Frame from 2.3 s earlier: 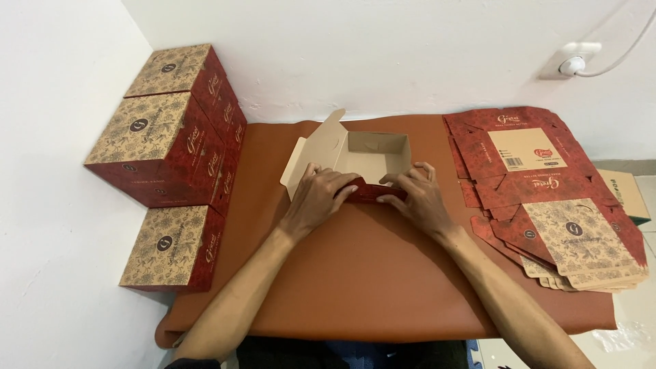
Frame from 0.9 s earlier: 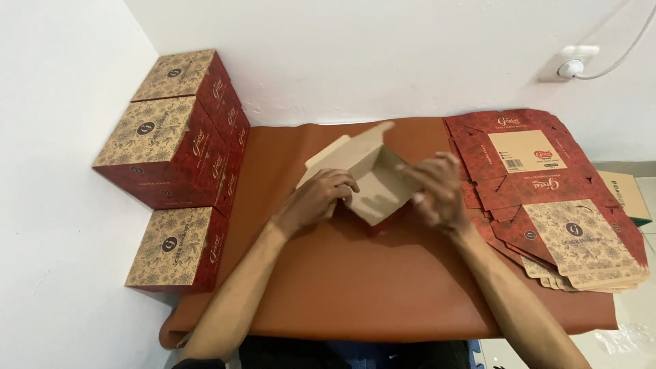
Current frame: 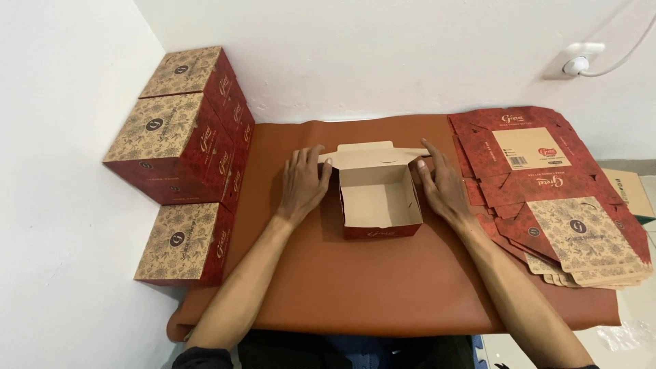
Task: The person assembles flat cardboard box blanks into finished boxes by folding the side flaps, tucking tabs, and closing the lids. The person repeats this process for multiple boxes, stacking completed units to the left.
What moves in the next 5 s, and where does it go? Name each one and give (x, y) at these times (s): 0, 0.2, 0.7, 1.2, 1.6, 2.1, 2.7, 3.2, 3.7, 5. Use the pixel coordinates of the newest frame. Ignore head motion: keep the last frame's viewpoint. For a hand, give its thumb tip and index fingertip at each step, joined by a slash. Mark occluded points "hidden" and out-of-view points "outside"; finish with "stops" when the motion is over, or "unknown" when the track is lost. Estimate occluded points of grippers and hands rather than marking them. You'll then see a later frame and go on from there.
red and tan cardboard box: (378, 195) (378, 195) (379, 194) (383, 191) (383, 176) stops
left hand: (329, 162)/(324, 150) (326, 158)/(317, 150) (321, 156)/(320, 147) (321, 153)/(319, 128) (329, 154)/(336, 147) (343, 172)/(347, 148) (345, 179)/(350, 154) (348, 172)/(348, 153) (349, 203)/(350, 169) (362, 204)/(373, 183)
right hand: (421, 165)/(420, 140) (422, 162)/(421, 138) (422, 161)/(418, 143) (441, 156)/(444, 143) (431, 162)/(447, 144) (423, 172)/(430, 146) (421, 174)/(422, 150) (418, 176)/(420, 154) (411, 197)/(410, 167) (395, 200)/(393, 180)

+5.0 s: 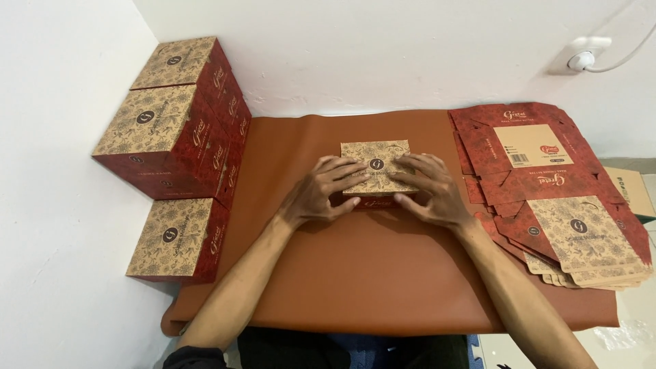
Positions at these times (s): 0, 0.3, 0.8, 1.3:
left hand: (359, 201)/(370, 179) (366, 203)/(375, 187) (365, 204)/(376, 189) (367, 210)/(348, 147)
right hand: (393, 196)/(391, 177) (387, 198)/(385, 187) (386, 197)/(385, 189) (398, 187)/(399, 153)

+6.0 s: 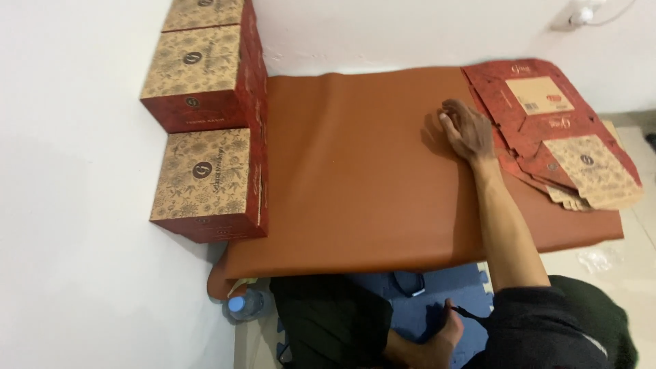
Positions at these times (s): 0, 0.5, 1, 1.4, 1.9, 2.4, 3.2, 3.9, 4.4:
flat red and tan box blank: (556, 125) (556, 125) (556, 125) (556, 125) (556, 125) (556, 125) (560, 120) (604, 50) (522, 26)
right hand: (440, 114)/(445, 105) (441, 114)/(446, 105) (434, 103)/(442, 103) (433, 96)/(455, 103) (431, 114)/(438, 112) (417, 116)/(436, 118) (479, 112)/(500, 100) (643, 18)/(620, 35) outside

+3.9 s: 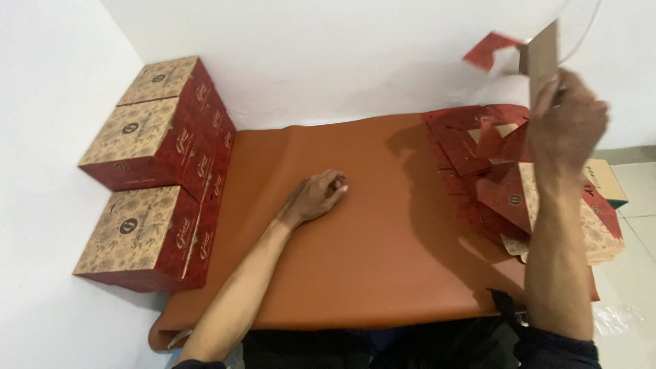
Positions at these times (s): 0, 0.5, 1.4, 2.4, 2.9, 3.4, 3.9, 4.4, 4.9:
flat red and tan box blank: (528, 108) (417, 94) (357, 166) (349, 167) stops
left hand: (344, 188)/(344, 181) (329, 170)/(327, 146) (310, 174)/(297, 147) (356, 211)/(347, 174) (361, 206)/(347, 175) (323, 165)/(307, 187) (332, 168)/(329, 177) (321, 193)/(317, 192) (324, 230)/(320, 224)
right hand: (558, 77)/(542, 93) (487, 39)/(469, 41) (419, 135)/(415, 126) (374, 200)/(365, 192) (389, 221)/(377, 199) (371, 206)/(376, 200) (369, 204)/(367, 193) (374, 202)/(357, 208) (374, 202)/(357, 207)

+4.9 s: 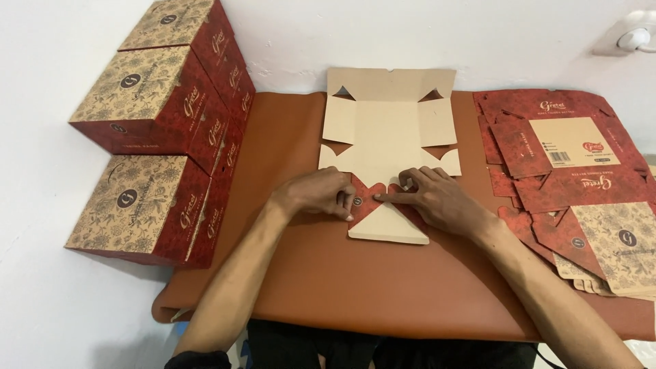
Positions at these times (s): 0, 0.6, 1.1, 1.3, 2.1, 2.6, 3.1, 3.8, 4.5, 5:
left hand: (347, 222)/(344, 214) (356, 197)/(333, 199) (372, 237)/(353, 223) (371, 235)/(354, 221) (374, 237)/(355, 220) (376, 236)/(355, 221) (339, 147)/(327, 154) (353, 149)/(351, 144) (359, 159)/(355, 157) (355, 179)/(351, 179)
right hand: (408, 197)/(387, 200) (437, 198)/(442, 194) (401, 238)/(411, 219) (401, 232)/(408, 217) (384, 240)/(400, 211) (384, 230)/(401, 211) (444, 154)/(451, 145) (421, 173)/(410, 168) (417, 170)/(392, 169) (418, 172)/(393, 167)

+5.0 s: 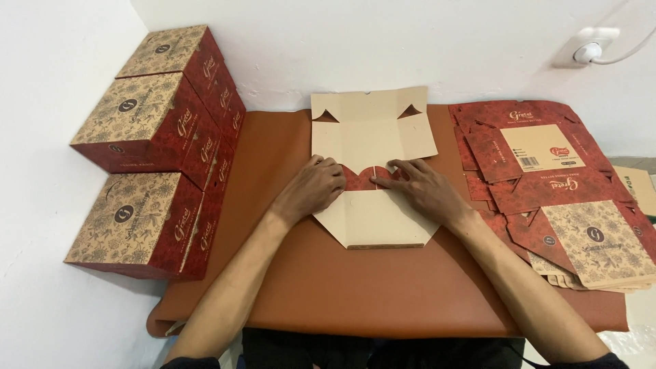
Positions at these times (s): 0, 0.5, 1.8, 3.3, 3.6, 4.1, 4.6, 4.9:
flat red and tan box blank: (373, 172) (373, 172) (367, 153) (380, 179) stops
left hand: (342, 190)/(338, 190) (336, 189)/(333, 156) (349, 172)/(327, 144) (359, 193)/(363, 167) (370, 203)/(367, 172) (364, 193)/(347, 151) (346, 180)/(334, 130) (338, 187)/(350, 176)
right hand: (399, 181)/(376, 178) (422, 171)/(422, 159) (415, 171)/(420, 173) (399, 175)/(394, 159) (383, 200)/(387, 161) (398, 180)/(410, 147) (410, 173)/(430, 122) (420, 174)/(417, 178)

